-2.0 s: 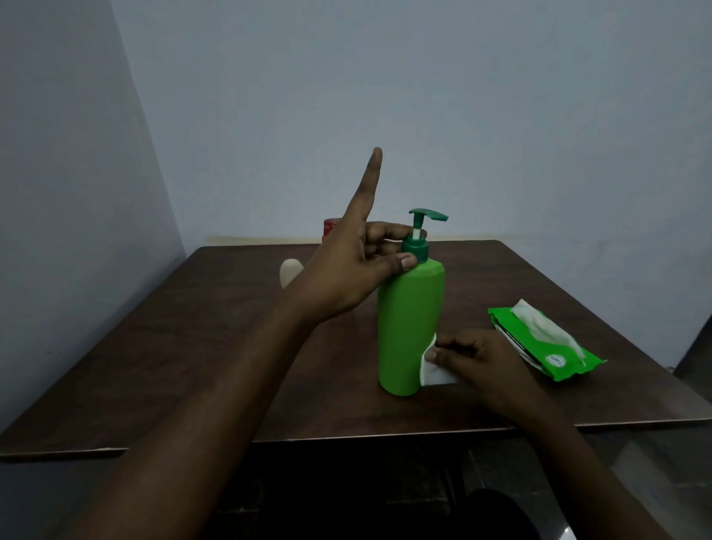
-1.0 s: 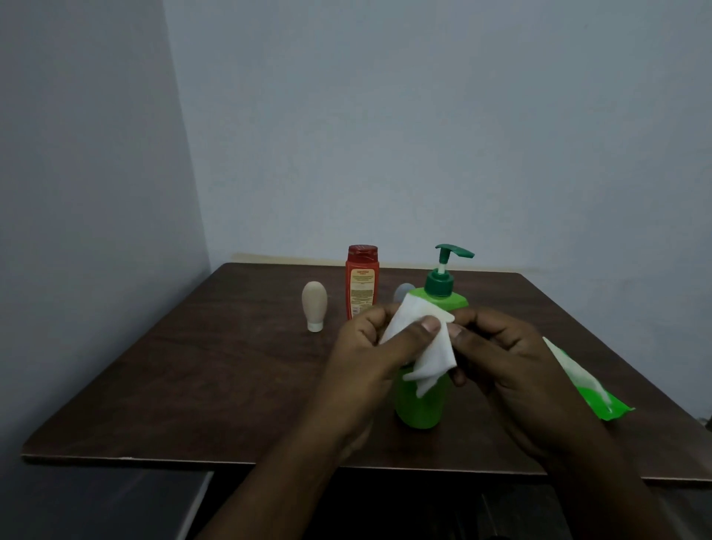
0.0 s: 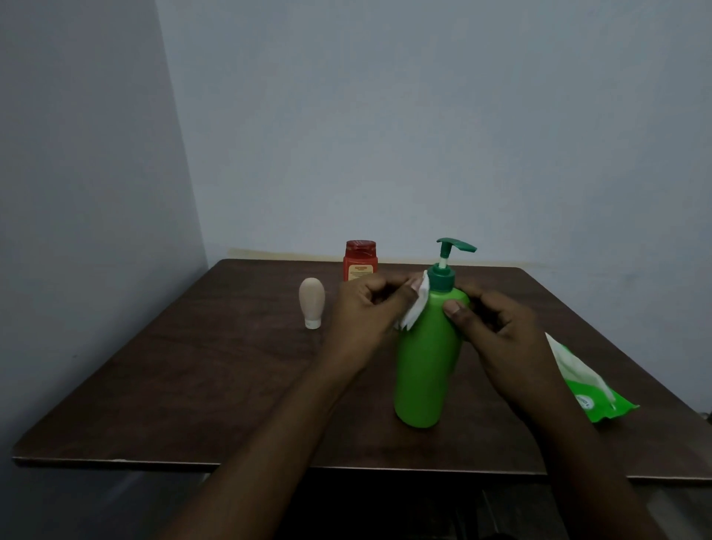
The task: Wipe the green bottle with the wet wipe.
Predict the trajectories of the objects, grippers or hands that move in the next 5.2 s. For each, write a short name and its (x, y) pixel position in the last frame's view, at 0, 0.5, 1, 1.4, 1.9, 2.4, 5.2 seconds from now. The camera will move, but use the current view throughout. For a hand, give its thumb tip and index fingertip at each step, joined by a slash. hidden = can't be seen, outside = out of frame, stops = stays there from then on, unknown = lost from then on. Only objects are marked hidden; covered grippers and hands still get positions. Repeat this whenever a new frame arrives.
white wet wipe: (415, 302) (427, 304) (402, 386) (411, 338) (408, 384) (445, 364) hidden
left hand: (410, 286)/(418, 276) (414, 289)/(419, 276) (392, 380)/(403, 370) (408, 331)/(410, 314) (407, 376)/(402, 374) (443, 357)/(443, 343) unknown
right hand: (452, 307)/(445, 285) (453, 308)/(445, 282) (462, 309)/(454, 280) (461, 308)/(455, 280) (461, 309)/(454, 284) (476, 367)/(457, 341) unknown

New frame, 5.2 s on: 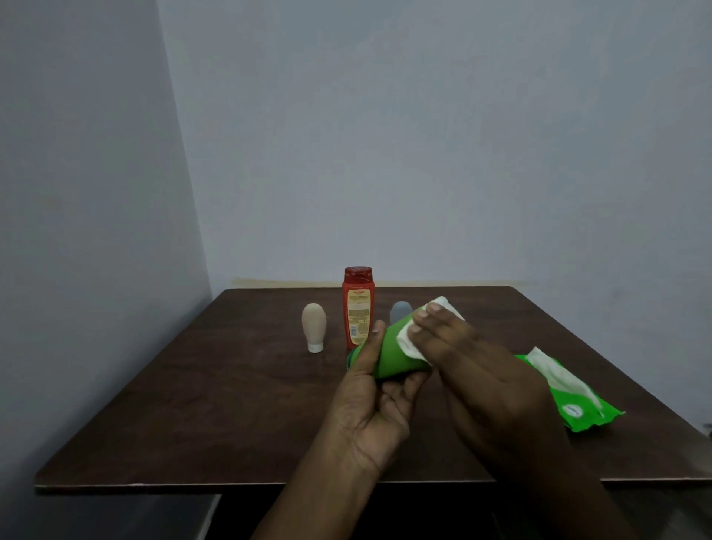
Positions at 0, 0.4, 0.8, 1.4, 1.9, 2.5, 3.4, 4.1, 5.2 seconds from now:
green pump bottle: hidden hidden (377, 346) (422, 373) (425, 371) (426, 369) (426, 367) (439, 361) (436, 363)
white wet wipe: hidden hidden (454, 354) (484, 351) (449, 298) (443, 303) (446, 299) stops

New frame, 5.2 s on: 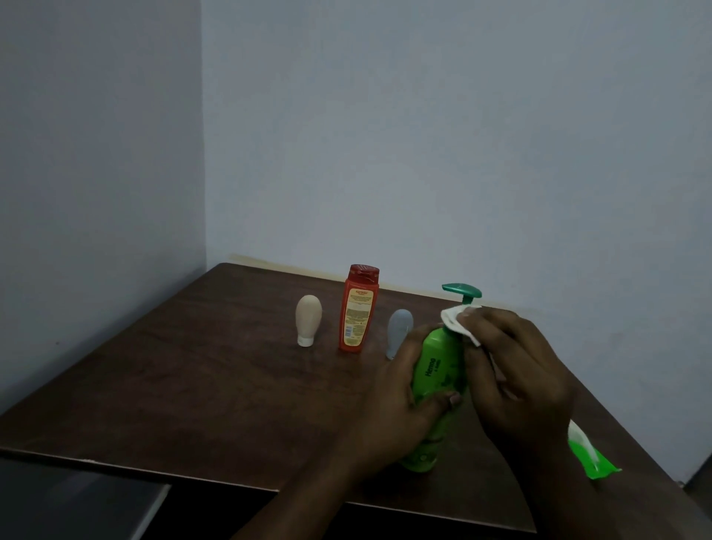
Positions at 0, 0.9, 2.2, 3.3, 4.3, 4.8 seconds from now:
green pump bottle: (436, 387) (444, 393) (440, 394) (445, 393) (453, 357) (460, 329)
white wet wipe: (458, 320) (456, 286) (499, 257) (479, 315) (474, 450) (469, 461)
left hand: (456, 390)/(448, 323) (456, 390)/(445, 323) (452, 394)/(443, 323) (446, 395)/(441, 336) (444, 393)/(440, 354) (445, 365)/(440, 343)
right hand: (479, 337)/(467, 315) (476, 297)/(461, 283) (517, 263)/(504, 249) (478, 312)/(460, 304) (477, 424)/(475, 440) (472, 429)/(468, 444)

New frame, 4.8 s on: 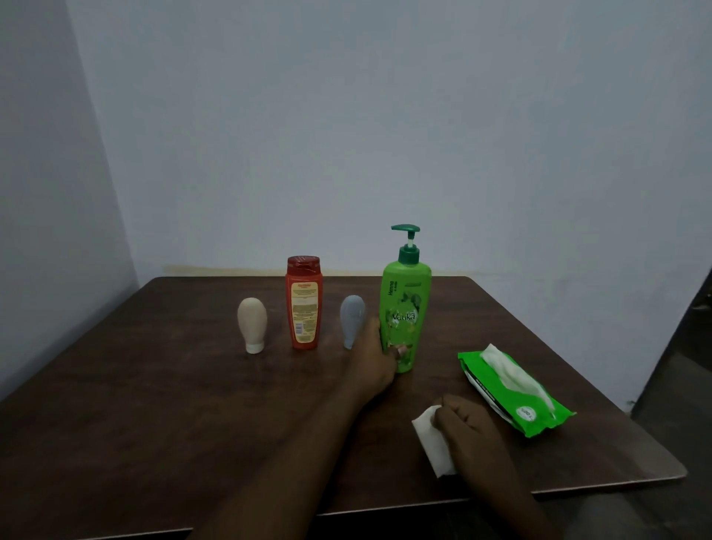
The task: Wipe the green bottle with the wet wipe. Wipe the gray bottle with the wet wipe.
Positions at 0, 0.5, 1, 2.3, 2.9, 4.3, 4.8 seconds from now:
green pump bottle: (403, 310) (405, 308) (399, 295) stops
white wet wipe: (434, 441) (435, 439) (427, 376) (428, 392) (421, 402) (423, 393) (337, 432)
small gray bottle: (353, 320) (353, 320) (353, 320) (353, 320) (363, 324) (340, 432) (341, 437)
left hand: (401, 346)/(394, 325) (395, 351)/(391, 333) (376, 350)/(384, 347) (357, 344)/(343, 341) (365, 350)/(340, 330) (328, 454)/(316, 434) (324, 467)/(315, 446)
right hand: (433, 408)/(431, 424) (435, 407)/(431, 422) (428, 357)/(423, 355) (425, 375)/(419, 374) (424, 385)/(414, 376) (431, 376)/(433, 371) (357, 458)/(331, 434)

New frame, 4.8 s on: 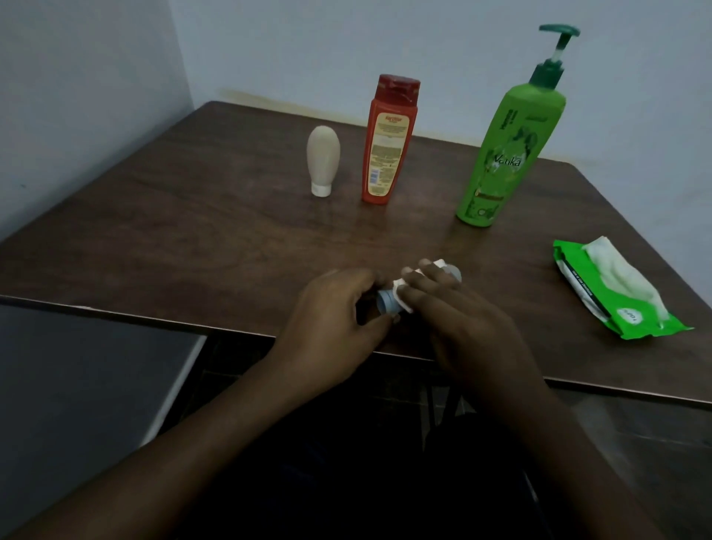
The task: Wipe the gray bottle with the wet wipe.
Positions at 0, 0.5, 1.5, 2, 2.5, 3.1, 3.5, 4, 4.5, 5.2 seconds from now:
white wet wipe: (414, 284) (420, 273) (412, 279) (399, 285) (433, 272) (422, 280) (437, 279) (411, 284) (421, 278) (411, 306)
small gray bottle: (418, 289) (411, 293) (406, 290) (419, 287) (414, 287) (407, 286) (416, 289) (422, 286) (427, 293) (414, 303)
left hand: (396, 314)/(388, 293) (395, 312)/(391, 284) (391, 307)/(381, 292) (395, 303)/(384, 292) (391, 303)/(373, 294) (390, 293)/(375, 293) (387, 307)/(383, 285) (398, 302)/(396, 284) (396, 315)/(391, 259) (407, 318)/(403, 271)
right hand: (433, 313)/(406, 285) (443, 297)/(419, 266) (424, 305)/(401, 277) (426, 308)/(396, 277) (453, 290)/(431, 262) (440, 313)/(412, 278) (464, 292)/(442, 262) (435, 317)/(406, 279) (432, 313)/(402, 288) (444, 332)/(407, 298)

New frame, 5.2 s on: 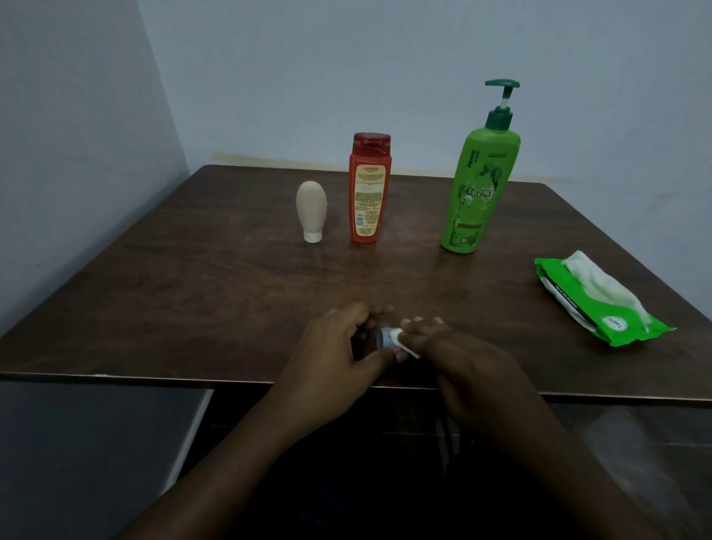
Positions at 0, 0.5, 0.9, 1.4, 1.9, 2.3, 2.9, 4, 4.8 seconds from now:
white wet wipe: (406, 341) (405, 343) (404, 329) (419, 317) (398, 311) (376, 329) (375, 330) (445, 290) (466, 265)
small gray bottle: (407, 338) (426, 340) (418, 333) (408, 335) (398, 330) (381, 334) hidden (419, 292) (440, 250)
left hand: (403, 353)/(395, 308) (401, 364)/(385, 273) (397, 361)/(386, 273) (394, 356)/(395, 296) (382, 342)/(379, 310) (384, 349)/(356, 271) (383, 353)/(359, 273) (393, 306)/(381, 247) (440, 302)/(420, 273)
right hand: (440, 362)/(402, 333) (438, 371)/(405, 334) (425, 363)/(400, 326) (443, 340)/(416, 308) (414, 319)/(399, 305) (406, 343)/(376, 321) (407, 343)/(380, 321) (454, 291)/(447, 275) (467, 283)/(473, 260)

